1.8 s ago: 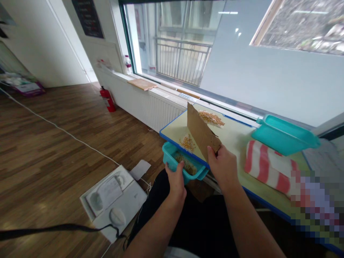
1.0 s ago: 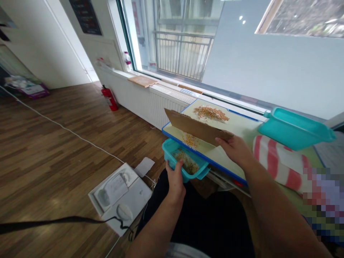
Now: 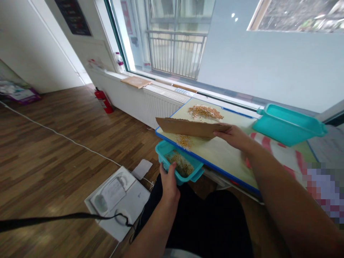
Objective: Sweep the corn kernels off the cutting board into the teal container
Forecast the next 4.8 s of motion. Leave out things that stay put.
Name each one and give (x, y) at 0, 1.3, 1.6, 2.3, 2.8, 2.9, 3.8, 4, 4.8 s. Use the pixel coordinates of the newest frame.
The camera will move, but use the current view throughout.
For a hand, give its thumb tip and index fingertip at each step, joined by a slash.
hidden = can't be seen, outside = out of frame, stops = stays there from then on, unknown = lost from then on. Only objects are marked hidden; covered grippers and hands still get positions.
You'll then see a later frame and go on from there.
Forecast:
brown cardboard piece: (191, 128) (201, 134) (201, 136) (203, 140) (197, 144) (196, 145) (190, 134) (185, 141) (195, 146)
right hand: (212, 133)/(208, 129) (224, 135)/(219, 130) unknown

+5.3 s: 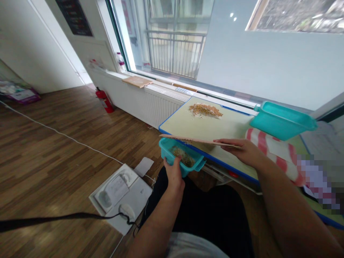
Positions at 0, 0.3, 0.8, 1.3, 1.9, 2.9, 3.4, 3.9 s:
brown cardboard piece: (198, 143) (198, 143) (231, 144) (210, 134) (203, 131) (205, 138) (193, 139) (200, 145)
right hand: (222, 147)/(214, 142) (224, 149)/(216, 143) (236, 165)/(240, 163) (213, 154)/(213, 148) (213, 149)/(213, 144) (218, 156)/(216, 152) (215, 151)/(211, 145) (222, 159)/(218, 151)

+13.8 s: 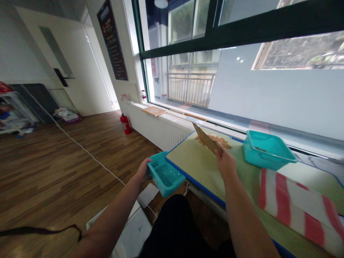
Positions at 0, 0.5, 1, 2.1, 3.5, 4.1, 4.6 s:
brown cardboard piece: (207, 140) (206, 140) (204, 143) (200, 151) (198, 133) (199, 135) (199, 137)
right hand: (216, 150)/(217, 144) (215, 152)/(216, 147) (214, 154)/(214, 149) (212, 163)/(212, 159) (205, 140)/(207, 138) (208, 141)/(209, 139) (209, 143)/(209, 143)

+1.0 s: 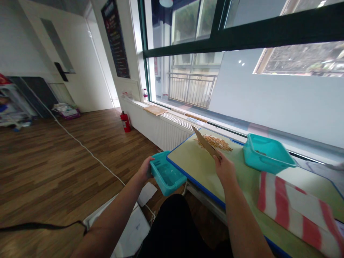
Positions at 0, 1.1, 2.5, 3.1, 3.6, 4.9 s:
brown cardboard piece: (206, 144) (202, 152) (200, 135) (201, 136) (200, 138) (203, 147)
right hand: (215, 156)/(215, 151) (213, 165)/(213, 160) (207, 142)/(208, 140) (210, 143)/(210, 141) (210, 145)/(211, 144) (214, 156)/(213, 155)

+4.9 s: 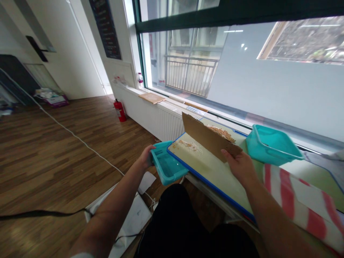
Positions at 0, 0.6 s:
brown cardboard piece: (209, 139) (212, 148)
right hand: (221, 150)/(218, 148) (219, 163)/(221, 160)

